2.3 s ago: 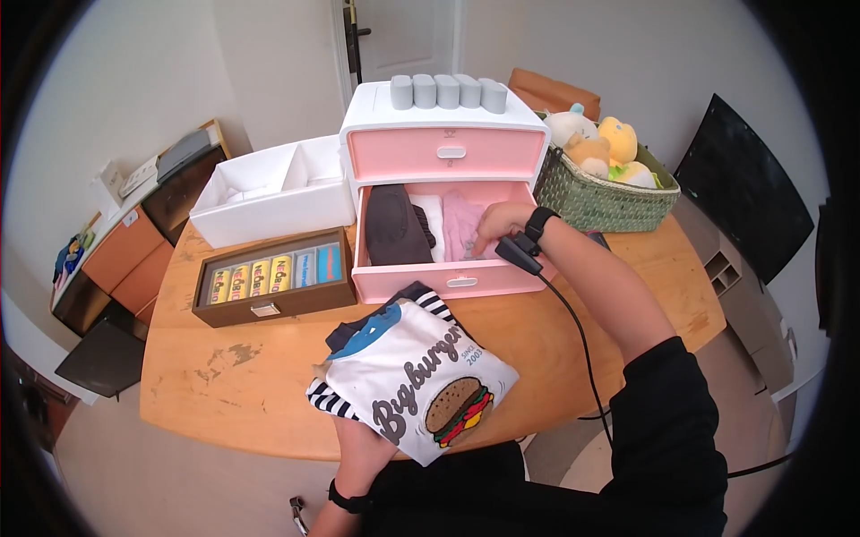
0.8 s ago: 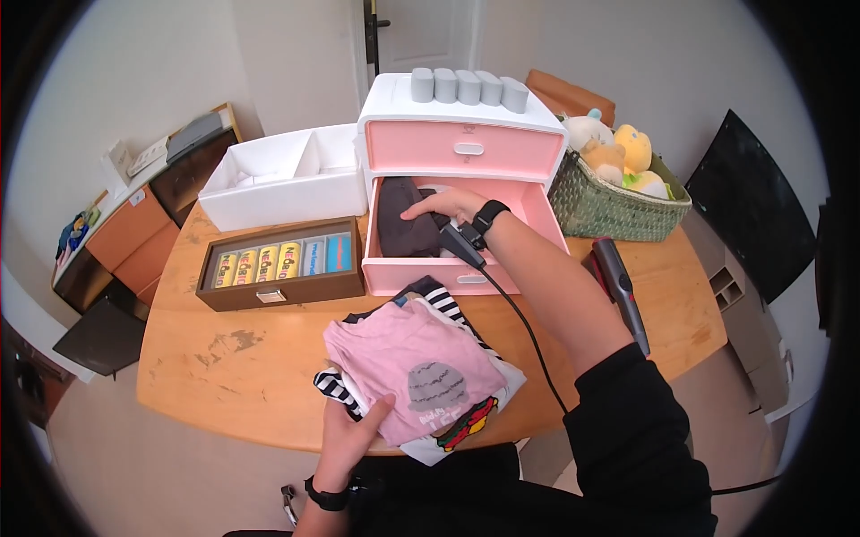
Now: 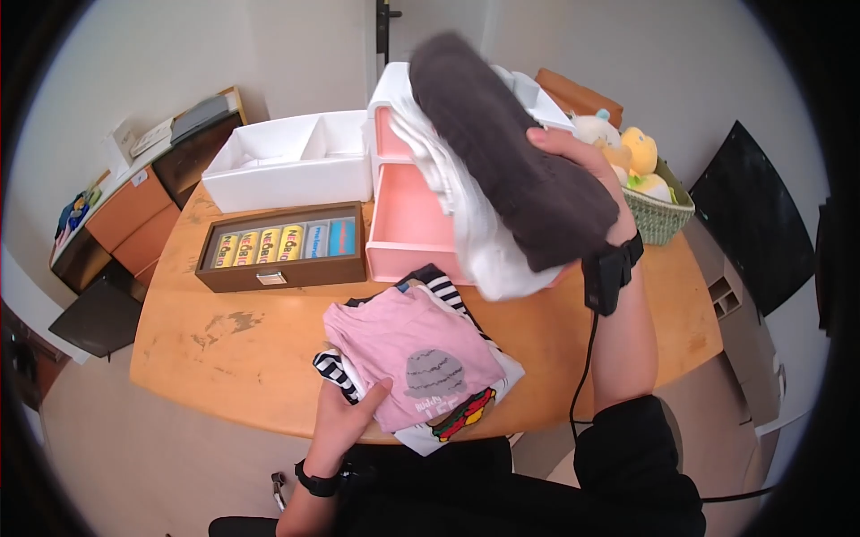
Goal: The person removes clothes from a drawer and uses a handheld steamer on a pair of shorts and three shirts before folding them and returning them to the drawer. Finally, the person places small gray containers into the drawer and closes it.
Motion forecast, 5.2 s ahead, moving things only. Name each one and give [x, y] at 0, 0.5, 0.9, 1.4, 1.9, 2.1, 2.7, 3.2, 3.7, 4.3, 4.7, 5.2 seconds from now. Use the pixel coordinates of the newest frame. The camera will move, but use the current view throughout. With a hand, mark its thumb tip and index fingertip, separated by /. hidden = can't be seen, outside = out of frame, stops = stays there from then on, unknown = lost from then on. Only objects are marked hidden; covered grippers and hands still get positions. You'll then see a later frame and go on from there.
dark gray shorts: [508, 154] [425, 363] [365, 388] [323, 393] [323, 394] [324, 394] [329, 399] [330, 397] [390, 343] [406, 321] [218, 323] [200, 329]
folded white shirt: [477, 235] [438, 291] [388, 303] [366, 332] [359, 328] [359, 332] [357, 329] [356, 328] [403, 269] [467, 272] [294, 267] [231, 283]
folded pink shirt: [410, 352] [340, 326] [298, 317] [258, 323] [274, 324] [260, 325] [258, 327] [257, 327] [308, 299] [245, 265] [205, 241] [198, 272]
burger print shirt with striped sleeves: [477, 396] [421, 436] [306, 378] [415, 423] [419, 415] [420, 412] [418, 414] [418, 409] [395, 411] [485, 367] [352, 371] [243, 390]
pink plastic drawer: [423, 255] [423, 255] [423, 255] [474, 236] [464, 187] stops
brown box with clear lid: [282, 248] [282, 248] [282, 248] [282, 248] [282, 248] [282, 248] [259, 234] [257, 223] stops
left hand: [389, 382]/[368, 358] [387, 387]/[365, 359] [364, 399]/[344, 370] [311, 404]/[292, 378] [310, 404]/[293, 381] [309, 406]/[292, 382] [314, 409]/[293, 384] [314, 407]/[294, 381] [379, 352]/[370, 332] [423, 301]/[403, 291] [213, 306]/[215, 298] [209, 311]/[170, 296]
right hand: [553, 155]/[516, 138] [443, 356]/[474, 296] [389, 379]/[396, 323] [465, 256]/[473, 247] [418, 256]/[430, 198] [354, 269]/[353, 194] [314, 263]/[311, 199] [305, 246]/[322, 196] [419, 289]/[419, 294] [451, 303]/[446, 272] [251, 320]/[255, 273] [223, 330]/[239, 302]

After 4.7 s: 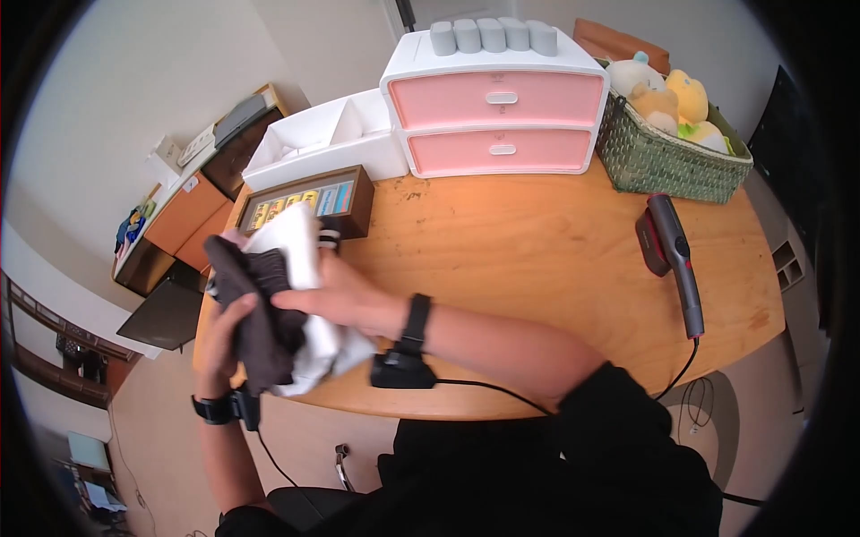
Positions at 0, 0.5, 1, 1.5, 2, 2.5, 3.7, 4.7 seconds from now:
dark gray shorts: [258, 309] [249, 315] [234, 302] [441, 213] [483, 197] [506, 277] [489, 250] [477, 293]
folded white shirt: [298, 255] [260, 272] [265, 303] stops
folded pink shirt: [234, 239] [233, 255] [233, 276] [234, 301] stops
burger print shirt with striped sleeves: [347, 352] [286, 365] [316, 330] stops
left hand: [246, 295]/[254, 287] [249, 299]/[217, 290] [192, 301]/[200, 280] [350, 264]/[381, 259] [412, 228]/[464, 245] [441, 290]/[465, 303] [471, 182]/[466, 195] [426, 246]/[414, 200]
right hand: [280, 305]/[287, 260] [265, 315]/[279, 287] [250, 287]/[254, 286] [462, 149]/[427, 137] [478, 307]/[476, 254] [546, 300]/[546, 289] [563, 258]/[565, 217] [546, 226]/[553, 184]

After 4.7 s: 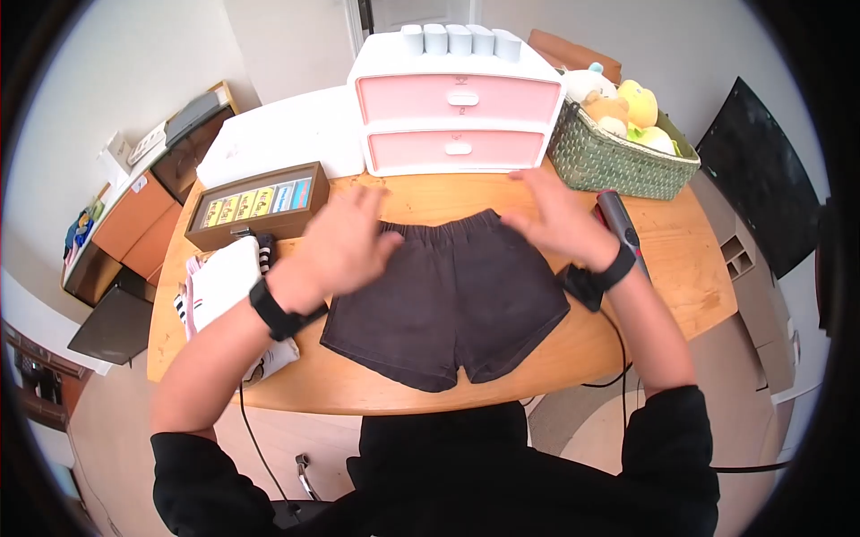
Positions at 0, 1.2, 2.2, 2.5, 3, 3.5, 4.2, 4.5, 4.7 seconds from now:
gray and pink handheld steamer: [617, 222] [611, 232] [472, 280] [502, 236] [497, 265] [540, 258] [492, 234] [550, 233] [521, 236]
left hand: [393, 237]/[381, 193] [506, 417]/[500, 346] [472, 358]/[441, 314] [473, 360]/[459, 315] [472, 332]/[438, 278] [483, 358]/[444, 291] [466, 314]/[417, 239] [469, 318]/[418, 239] [466, 332]/[417, 239]
right hand: [507, 218]/[513, 179] [606, 235]/[630, 223] [505, 325]/[510, 274] [526, 269]/[539, 231] [525, 310]/[534, 263] [553, 291]/[577, 263] [498, 270]/[524, 240] [555, 262]/[585, 250] [527, 274]/[559, 249]

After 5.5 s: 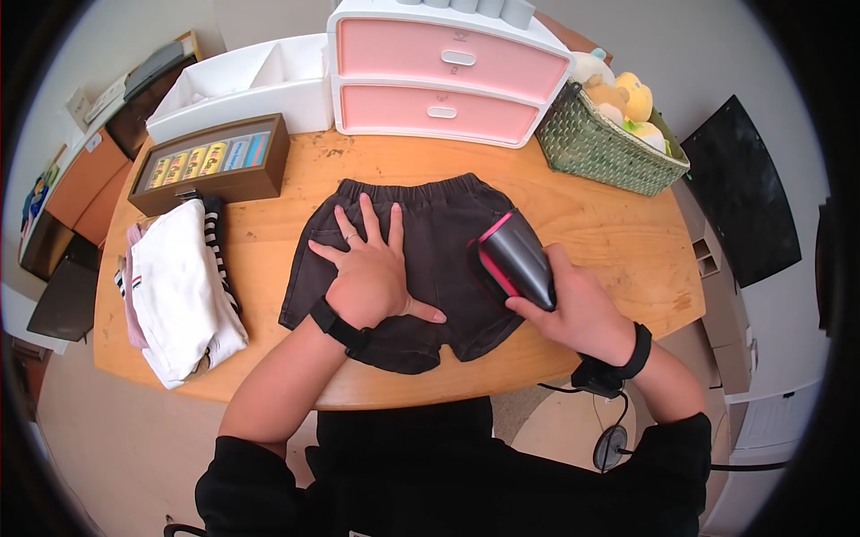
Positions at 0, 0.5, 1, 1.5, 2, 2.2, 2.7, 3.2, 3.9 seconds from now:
gray and pink handheld steamer: [516, 260] [568, 235] [368, 315] [266, 267] [396, 261] [384, 282] [304, 213] [402, 210] [380, 188]
right hand: [519, 305]/[549, 266] [567, 270]/[587, 229] [409, 333]/[394, 285] [297, 300]/[303, 245] [440, 296]/[425, 234] [422, 311]/[406, 256] [324, 248]/[342, 204] [427, 250]/[437, 194] [385, 211]/[410, 185]

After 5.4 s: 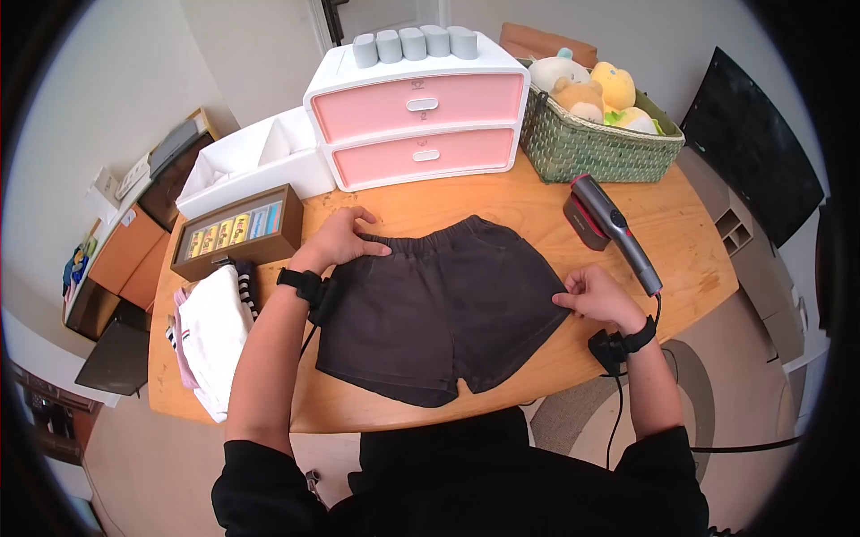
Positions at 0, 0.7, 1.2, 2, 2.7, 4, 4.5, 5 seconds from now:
dark gray shorts: [438, 309] [412, 317] [393, 296] [382, 318] [432, 334] [469, 280] [471, 284] [466, 295]
left hand: [385, 255]/[370, 226] [481, 198]/[454, 241] [365, 247]/[373, 247] [359, 247]/[351, 247] [393, 266]/[375, 272] [488, 340]/[480, 281] [487, 333]/[465, 271] [435, 301]/[480, 260]
right hand: [556, 300]/[571, 301] [452, 306]/[454, 290] [333, 361]/[334, 355] [437, 361]/[454, 331] [487, 308]/[499, 294] [503, 249]/[502, 238] [506, 251]/[505, 239] [528, 276]/[510, 268]

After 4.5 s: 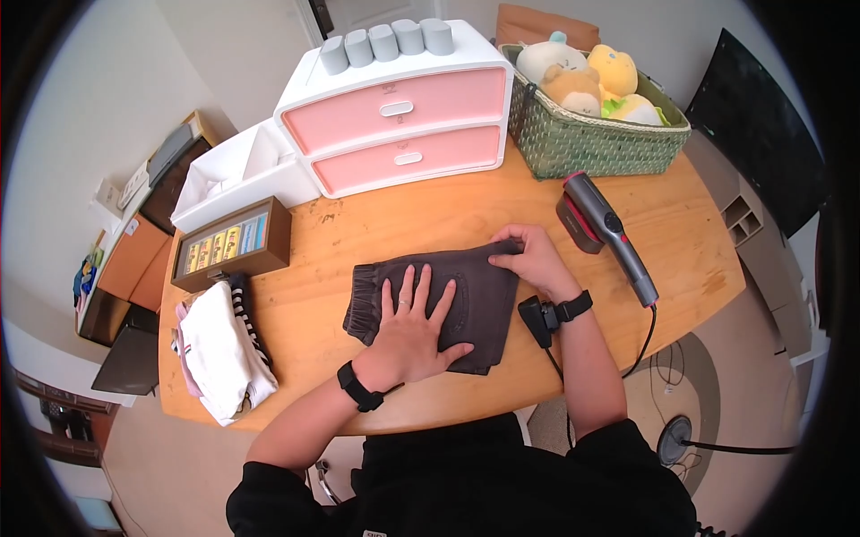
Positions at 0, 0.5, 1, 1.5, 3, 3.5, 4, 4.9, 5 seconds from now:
dark gray shorts: [450, 298] [443, 314] [446, 314] [436, 313] [429, 272] [431, 264] [433, 262] stops
left hand: [468, 345]/[447, 281] [416, 313]/[462, 271] [428, 314]/[467, 276] [437, 319]/[466, 279] [409, 341]/[416, 328] [400, 271]/[402, 278] [401, 267]/[400, 272] [398, 282]/[394, 252] [423, 313]/[435, 267]
right hand: [490, 259]/[490, 246] [511, 287]/[491, 280] [494, 283]/[500, 269] [501, 282]/[513, 275] [488, 315]/[486, 302] [467, 247]/[474, 260] [478, 247]/[484, 264] [476, 251]/[491, 264] [481, 251]/[492, 258]

